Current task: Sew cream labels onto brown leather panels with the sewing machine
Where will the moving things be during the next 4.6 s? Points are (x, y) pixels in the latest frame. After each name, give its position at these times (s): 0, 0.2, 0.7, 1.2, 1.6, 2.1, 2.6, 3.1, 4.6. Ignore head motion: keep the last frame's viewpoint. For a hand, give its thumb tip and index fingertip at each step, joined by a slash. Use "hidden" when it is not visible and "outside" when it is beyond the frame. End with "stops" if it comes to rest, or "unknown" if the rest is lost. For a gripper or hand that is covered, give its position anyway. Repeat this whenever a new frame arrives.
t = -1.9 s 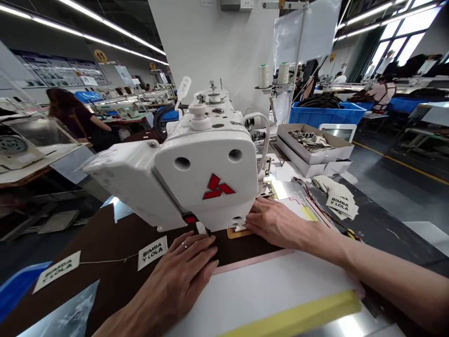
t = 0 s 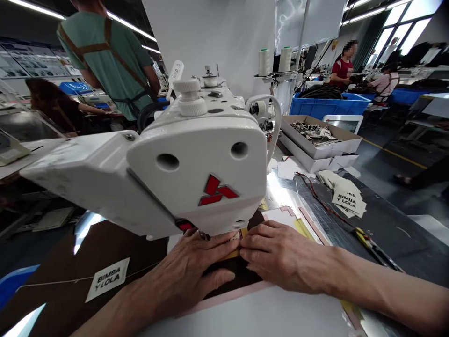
brown leather panel: (235, 266) (241, 265) (239, 264) (244, 260) (243, 259) (241, 253) (237, 243) (232, 242) (255, 214)
cream BIMBA Y LOLA label: (230, 241) (228, 241) (229, 240) (226, 241) (230, 240) (232, 239) (235, 232) (249, 255) (249, 255)
left hand: (225, 272)/(242, 243) (226, 270)/(239, 243) (224, 271)/(237, 244) (227, 269)/(239, 241) (226, 265)/(239, 243) (227, 260)/(238, 238) (226, 250)/(233, 231) (200, 264)/(208, 237) unknown
right hand: (249, 264)/(248, 263) (251, 259)/(246, 254) (245, 263)/(240, 252) (293, 258)/(280, 241) (300, 240)/(288, 225) (300, 239)/(289, 224) (299, 245)/(288, 231) (300, 245)/(290, 235) unknown

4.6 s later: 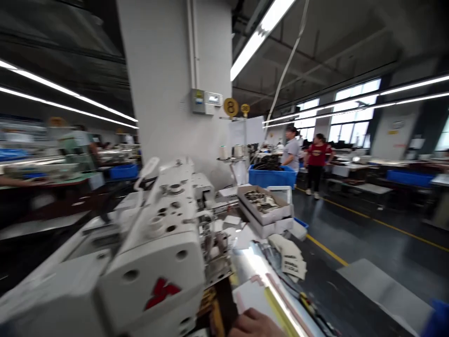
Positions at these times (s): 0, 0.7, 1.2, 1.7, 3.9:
brown leather panel: (223, 309) (223, 309) (223, 309) outside outside

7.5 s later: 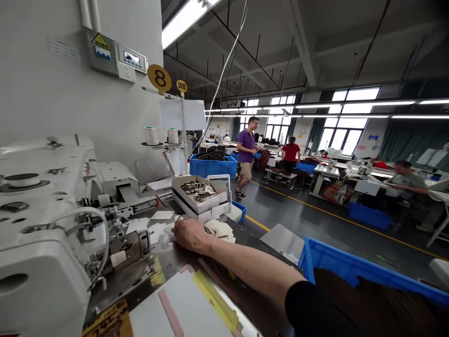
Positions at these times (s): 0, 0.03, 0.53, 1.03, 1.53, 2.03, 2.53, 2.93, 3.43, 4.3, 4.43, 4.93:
small white backing sheet: (170, 230) (170, 230) (183, 237) outside outside outside outside outside outside outside stops
right hand: (169, 238)/(174, 230) (170, 236)/(175, 229) (188, 232)/(193, 241) outside outside outside outside outside outside outside outside outside

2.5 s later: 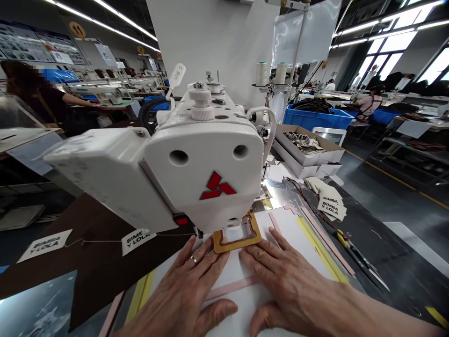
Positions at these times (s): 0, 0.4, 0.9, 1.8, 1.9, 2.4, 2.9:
left hand: (233, 304)/(233, 248) (231, 304)/(232, 250) (232, 301)/(233, 252) (227, 292)/(230, 256) (226, 292)/(228, 256) (229, 297)/(232, 254) (226, 289)/(230, 252)
right hand: (249, 335)/(241, 256) outside/(239, 254) outside/(226, 248) outside/(231, 249) outside/(235, 247) (249, 320)/(238, 245) (250, 332)/(239, 251)

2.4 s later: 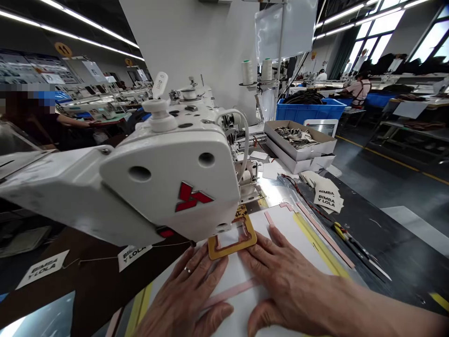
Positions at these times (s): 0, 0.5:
right hand: (247, 327)/(233, 251) outside/(234, 255)

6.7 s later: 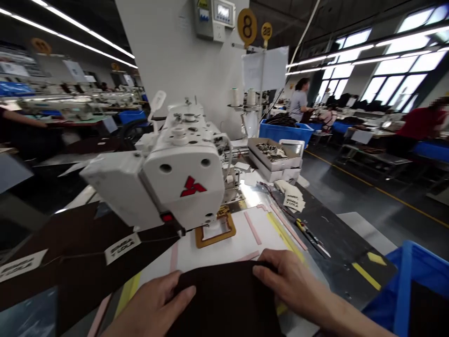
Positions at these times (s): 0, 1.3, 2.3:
brown leather panel: (223, 301) (224, 269) (223, 264)
left hand: (192, 285)/(178, 307) (178, 236)/(165, 254) (192, 273)/(190, 239)
right hand: (259, 269)/(262, 281) (239, 209)/(246, 217) (236, 245)/(231, 227)

